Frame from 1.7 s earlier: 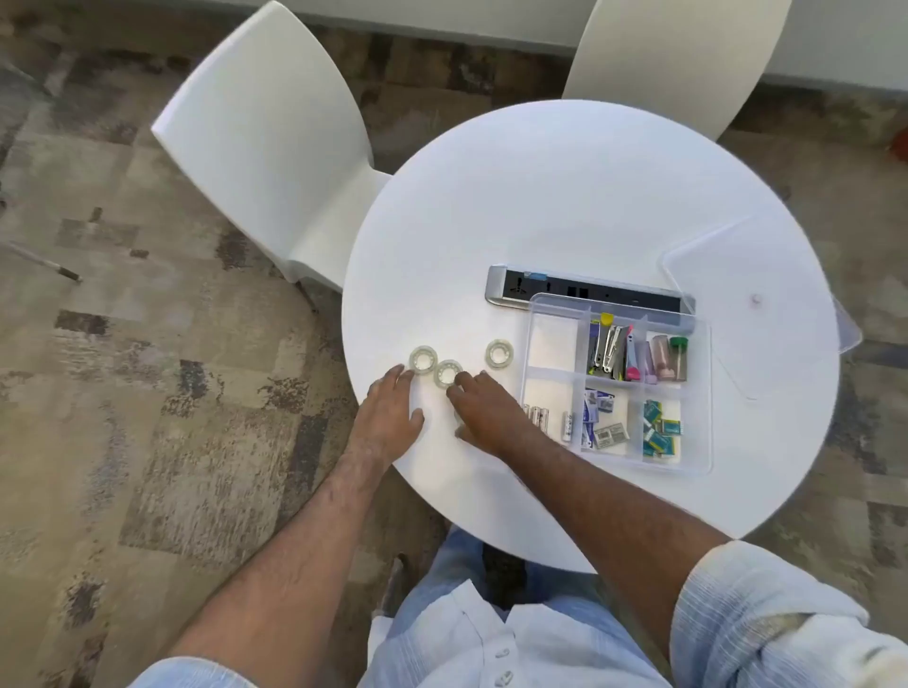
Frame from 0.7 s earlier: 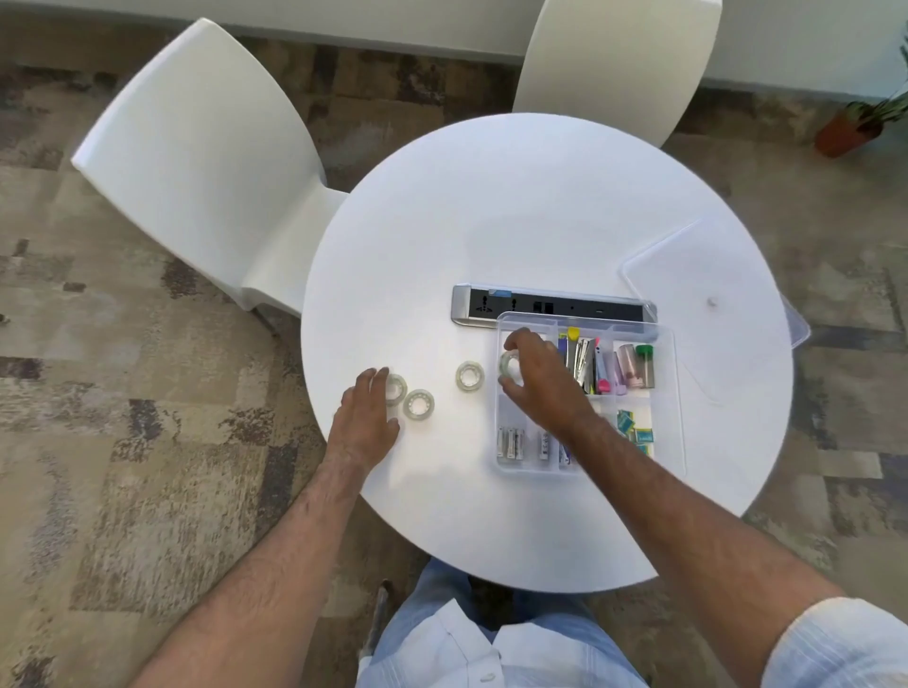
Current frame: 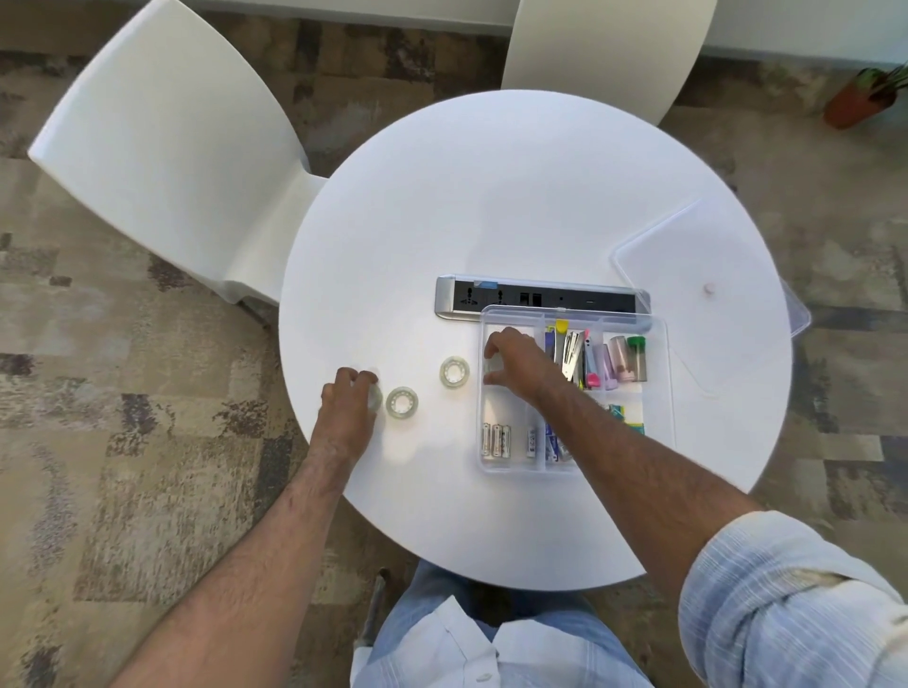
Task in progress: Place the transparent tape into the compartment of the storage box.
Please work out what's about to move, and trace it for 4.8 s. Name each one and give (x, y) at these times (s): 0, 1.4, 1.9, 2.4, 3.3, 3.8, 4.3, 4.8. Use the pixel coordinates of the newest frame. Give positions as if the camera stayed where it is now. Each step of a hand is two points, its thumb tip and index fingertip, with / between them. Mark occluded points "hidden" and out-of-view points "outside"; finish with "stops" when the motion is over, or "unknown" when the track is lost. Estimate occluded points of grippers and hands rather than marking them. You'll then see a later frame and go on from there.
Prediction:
transparent tape roll: (369, 396) (501, 339) stops
transparent tape roll: (402, 403) (403, 403) (403, 399) (464, 370) (503, 363) stops
transparent tape roll: (454, 372) (454, 372) (454, 372) (454, 372) (454, 372) (452, 367) (506, 367) (527, 349)
left hand: (364, 416)/(372, 384) (419, 423)/(398, 382) (413, 417)/(404, 387) (481, 388)/(465, 357) (456, 398)/(446, 353) (462, 378)/(450, 352) (524, 384)/(503, 360) (496, 388)/(474, 352)
right hand: (489, 378)/(491, 358) (512, 345)/(513, 328) (500, 372)/(500, 354) (463, 367)/(467, 364) (522, 366)/(514, 346) (518, 392)/(517, 374) (514, 361)/(514, 360) (517, 354)/(528, 338)

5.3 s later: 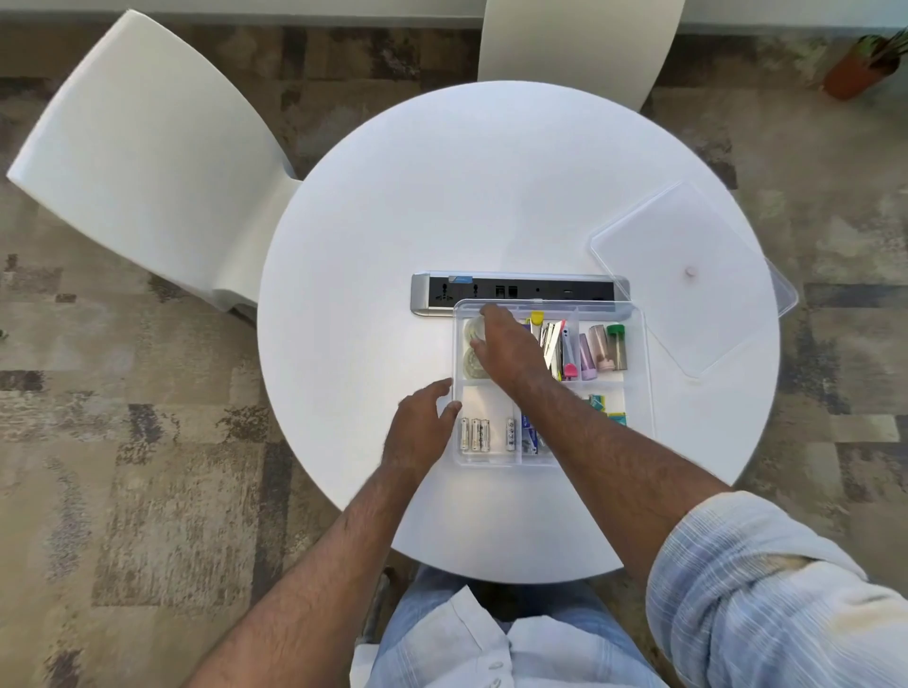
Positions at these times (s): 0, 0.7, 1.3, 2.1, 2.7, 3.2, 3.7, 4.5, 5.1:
left hand: (455, 401)/(448, 380) (454, 400)/(421, 371) (455, 400)/(420, 368) (456, 401)/(426, 370) (456, 400)/(429, 368) (456, 401)/(426, 368) (455, 372)/(443, 343) stops
right hand: (477, 340)/(484, 317) (498, 363)/(487, 346) (482, 366)/(478, 348) (481, 365)/(485, 358) (479, 358)/(484, 355) (484, 360)/(489, 355) (493, 326)/(495, 326) (491, 331)/(492, 328) (483, 329)/(489, 332)

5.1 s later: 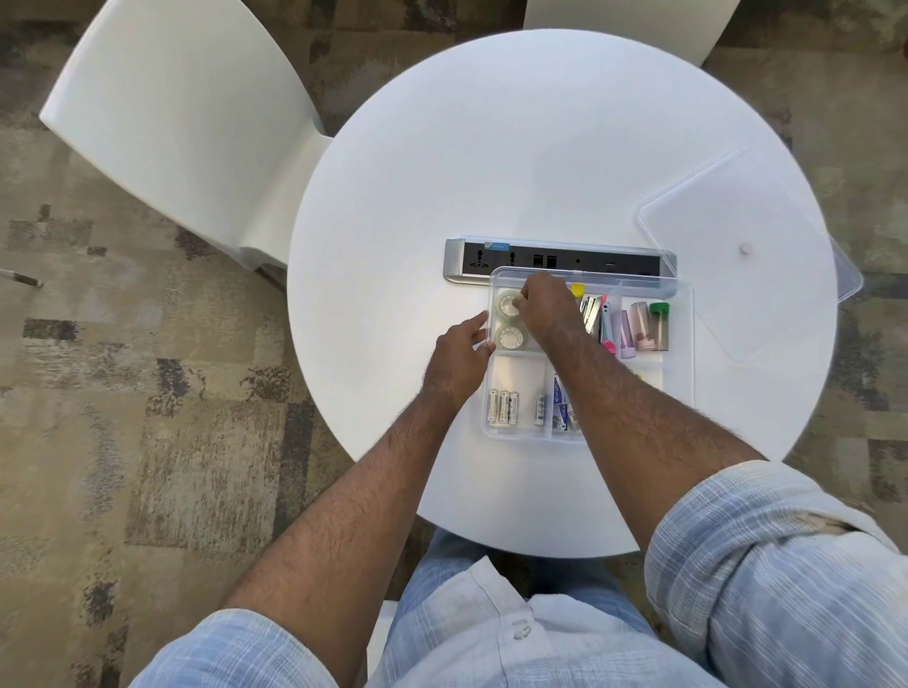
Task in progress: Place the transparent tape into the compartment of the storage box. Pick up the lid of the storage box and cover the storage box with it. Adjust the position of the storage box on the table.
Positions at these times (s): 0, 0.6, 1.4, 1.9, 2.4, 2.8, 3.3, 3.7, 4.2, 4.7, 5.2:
clear plastic lid: (745, 251) (745, 251) (745, 251) (745, 251) (746, 251) (755, 253) (825, 203) (779, 232) (661, 313) (605, 366) (587, 359)
left hand: (489, 344)/(480, 312) (491, 347)/(481, 312) (612, 338)/(601, 287) (701, 266)/(687, 218) (706, 212)/(676, 184) (687, 193)/(686, 170) (737, 132)/(743, 123) (679, 164)/(679, 163) (547, 276)/(544, 252) (503, 336)/(495, 320) (491, 323)/(486, 320)
right hand: (518, 300)/(525, 304) (537, 308)/(533, 306) (691, 336)/(705, 322) (791, 344)/(811, 335) (786, 334)/(802, 334) (814, 322)/(812, 332) outside outside/(882, 314) (797, 349)/(799, 340) (723, 379)/(725, 365) (697, 376)/(699, 364)

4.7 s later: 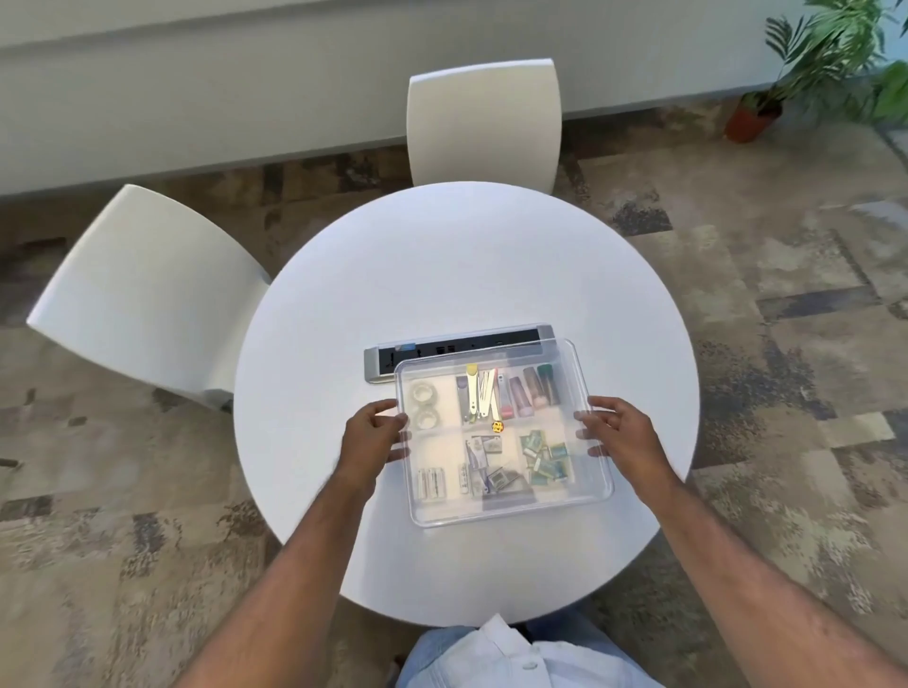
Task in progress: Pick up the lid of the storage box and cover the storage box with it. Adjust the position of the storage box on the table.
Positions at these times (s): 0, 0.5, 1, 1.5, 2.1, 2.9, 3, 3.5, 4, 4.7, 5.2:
left hand: (403, 418)/(397, 407) (399, 409)/(396, 408) (401, 414)/(396, 408) (424, 413)/(408, 360) (434, 423)/(407, 361) (413, 499)/(412, 515) (412, 500)/(413, 514) (422, 503)/(400, 491) (462, 512)/(396, 458) (456, 398)/(412, 357) (410, 428)/(393, 412)
right hand: (585, 416)/(588, 404) (575, 418)/(576, 408) (576, 420)/(577, 407) (542, 393)/(549, 345) (538, 393)/(547, 347) (583, 474)/(590, 482) (583, 479)/(590, 482) (575, 479)/(592, 465) (545, 498)/(587, 438) (527, 388)/(548, 350) (558, 423)/(568, 379)

